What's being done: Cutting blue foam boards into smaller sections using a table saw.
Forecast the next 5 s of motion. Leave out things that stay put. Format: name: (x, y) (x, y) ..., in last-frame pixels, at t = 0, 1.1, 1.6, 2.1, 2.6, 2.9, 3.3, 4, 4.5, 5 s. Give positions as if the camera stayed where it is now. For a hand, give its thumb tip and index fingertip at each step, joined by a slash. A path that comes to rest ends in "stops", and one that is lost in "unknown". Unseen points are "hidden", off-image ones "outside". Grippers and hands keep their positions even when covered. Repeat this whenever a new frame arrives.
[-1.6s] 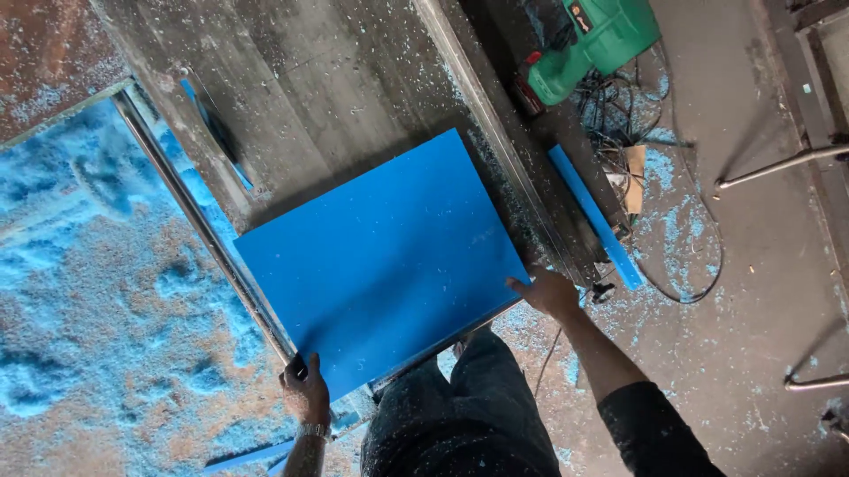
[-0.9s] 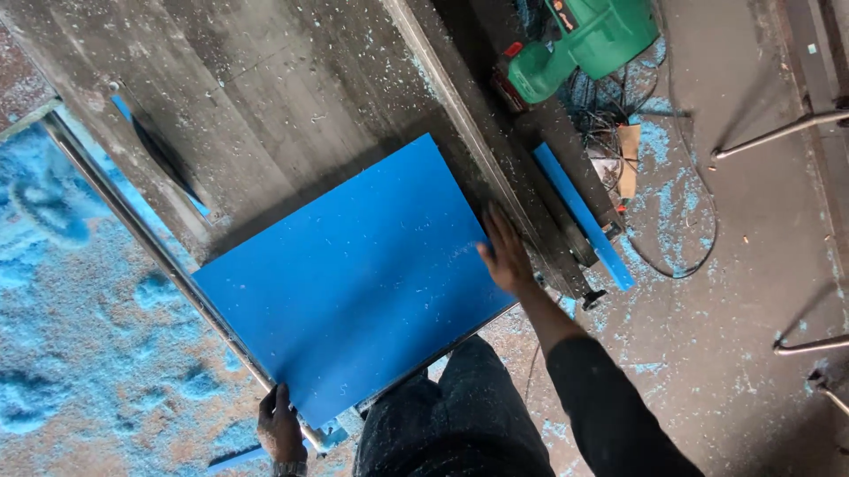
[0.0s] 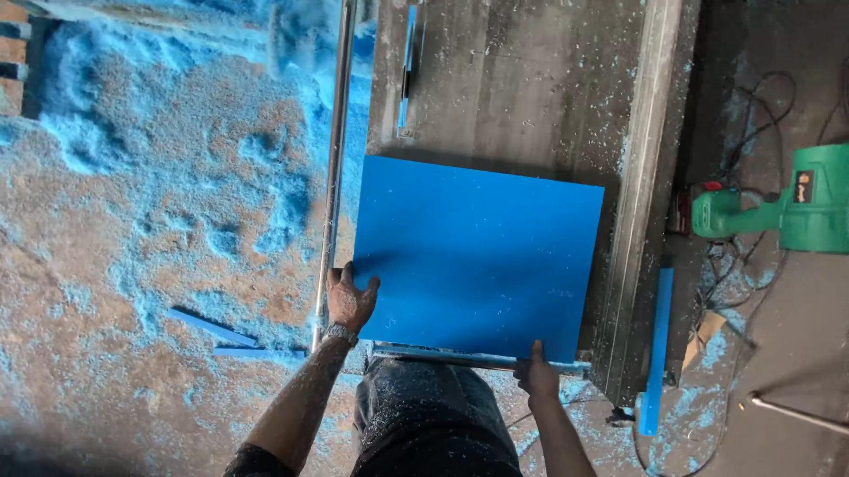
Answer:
blue foam board: (475, 258) (507, 228) (502, 232) (504, 225) (498, 224) (501, 220) (513, 212) (509, 201) (510, 195) (510, 193)
left hand: (375, 279)/(347, 261) (424, 260)/(382, 238) (490, 323)/(488, 260) (485, 322)/(486, 256) (482, 321)/(483, 254) (484, 316)/(484, 250) (488, 311)/(491, 244) (491, 303)/(491, 238) (491, 298)/(492, 233) (492, 295)/(494, 229)
right hand: (536, 341)/(520, 358) (566, 313)/(568, 342) (508, 327)/(533, 278) (512, 319)/(539, 271) (518, 318)/(554, 272) (519, 316)/(556, 270) (524, 311)/(563, 265) (525, 302)/(561, 256) (524, 299)/(562, 252) (527, 295)/(564, 249)

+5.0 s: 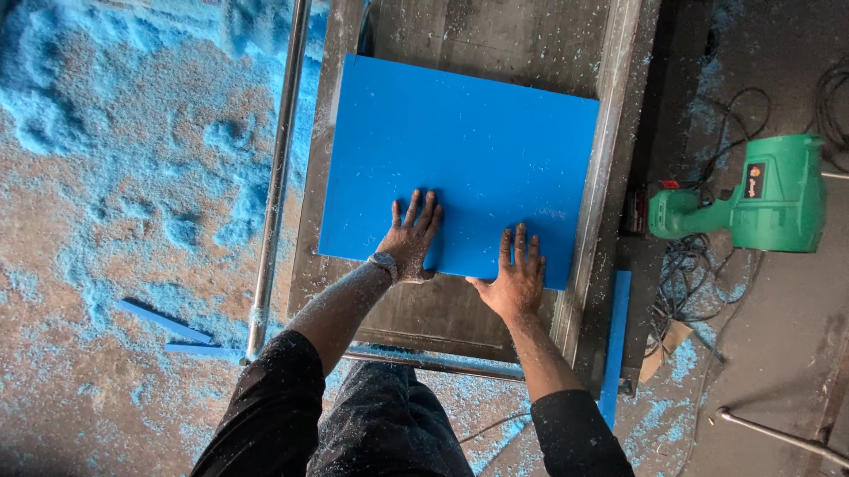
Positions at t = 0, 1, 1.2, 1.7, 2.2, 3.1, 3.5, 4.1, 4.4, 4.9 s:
blue foam board: (455, 171) (456, 163) (457, 157) (458, 153) (467, 146) (469, 118) (472, 103) (448, 83) (455, 73) (464, 61)
left hand: (432, 276)/(437, 207) (437, 262)/(442, 192) (437, 260)/(442, 189) (438, 257)/(439, 185) (439, 249)/(440, 176) (435, 224)/(437, 150) (431, 208)/(436, 133) (428, 190)/(422, 111) (426, 182)/(425, 102) (427, 168)/(428, 87)
right hand: (469, 278)/(508, 231) (472, 265)/(514, 217) (473, 263)/(514, 214) (473, 256)/(514, 206) (471, 250)/(512, 202) (471, 227)/(510, 173) (469, 212)/(509, 158) (461, 190)/(498, 131) (462, 182)/(499, 123) (462, 169)/(501, 109)

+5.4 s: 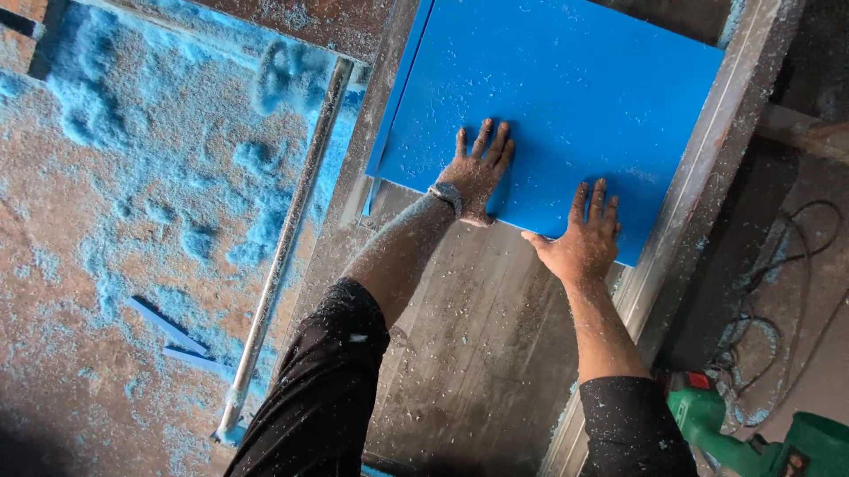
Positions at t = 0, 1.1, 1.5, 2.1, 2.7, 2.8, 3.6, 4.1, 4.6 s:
blue foam board: (548, 106) outside stops
narrow blue foam strip: (399, 87) (355, 24) (355, 24) (355, 24) (355, 24) (355, 24) (355, 24) outside outside
right hand: (524, 233)/(584, 181) (489, 298)/(517, 270) (449, 317)/(478, 309) (274, 249)/(310, 260) outside/(3, 128) outside (190, 208)/(190, 209) (181, 108)/(190, 124) (208, 30)/(224, 47)

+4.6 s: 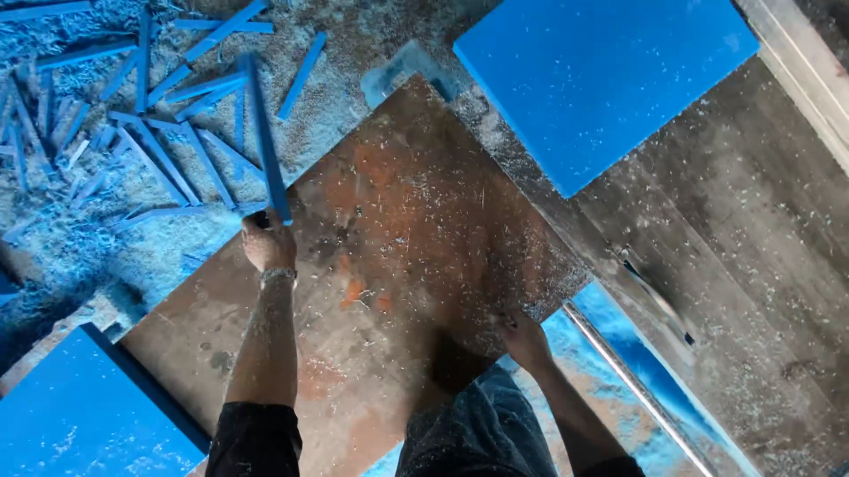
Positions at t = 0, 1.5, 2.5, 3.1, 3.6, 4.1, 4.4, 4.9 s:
blue foam board: (600, 77) (398, 274) outside outside outside outside outside outside
left hand: (279, 209)/(269, 212) (325, 316)/(325, 313) outside outside outside/(90, 470) outside/(43, 475) (45, 440)/(80, 430) outside/(63, 468)
right hand: (494, 321)/(497, 316) (507, 365)/(493, 376) (319, 438)/(319, 410) (324, 443)/(334, 424) (228, 372)/(252, 355) (232, 347)/(263, 345) (196, 315)/(228, 308) (180, 368)/(217, 361)

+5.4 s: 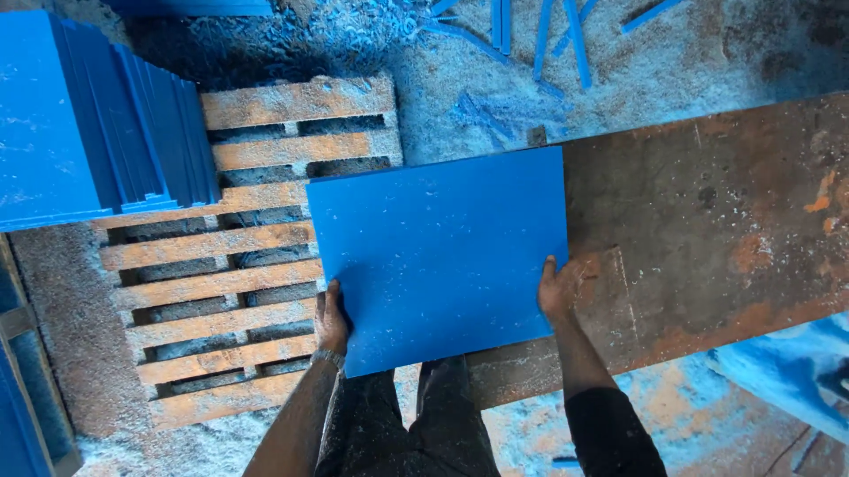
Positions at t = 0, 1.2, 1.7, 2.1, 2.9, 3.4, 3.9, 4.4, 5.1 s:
blue foam board: (444, 258) (298, 255) (108, 256) outside outside outside outside outside hidden
left hand: (331, 282)/(338, 286) (199, 258)/(214, 268) (27, 273)/(73, 298) outside outside (56, 207)/(19, 186) (78, 228)/(67, 240) (164, 185)/(161, 198) outside
right hand: (550, 256)/(578, 254) (466, 218)/(444, 223) (323, 189)/(331, 218) (196, 198)/(217, 232) (184, 218)/(201, 237) (161, 264)/(170, 279) (235, 304)/(230, 315) (303, 278)/(297, 288) (422, 154)/(415, 158)

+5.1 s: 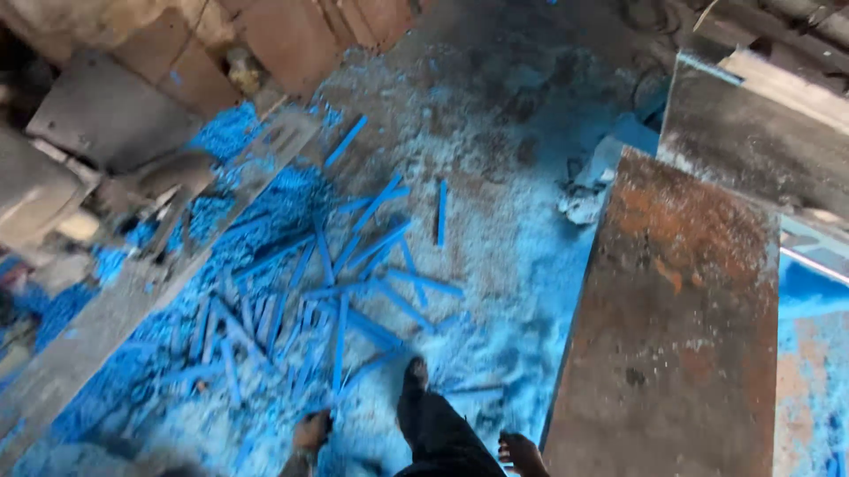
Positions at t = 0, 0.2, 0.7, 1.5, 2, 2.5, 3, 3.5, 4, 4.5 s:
left hand: (330, 399)/(335, 414) (331, 325)/(332, 341) (342, 205)/(337, 217) unknown
right hand: (499, 428)/(497, 436) (478, 358)/(480, 370) (470, 242)/(469, 253) (503, 79)/(495, 89) unknown

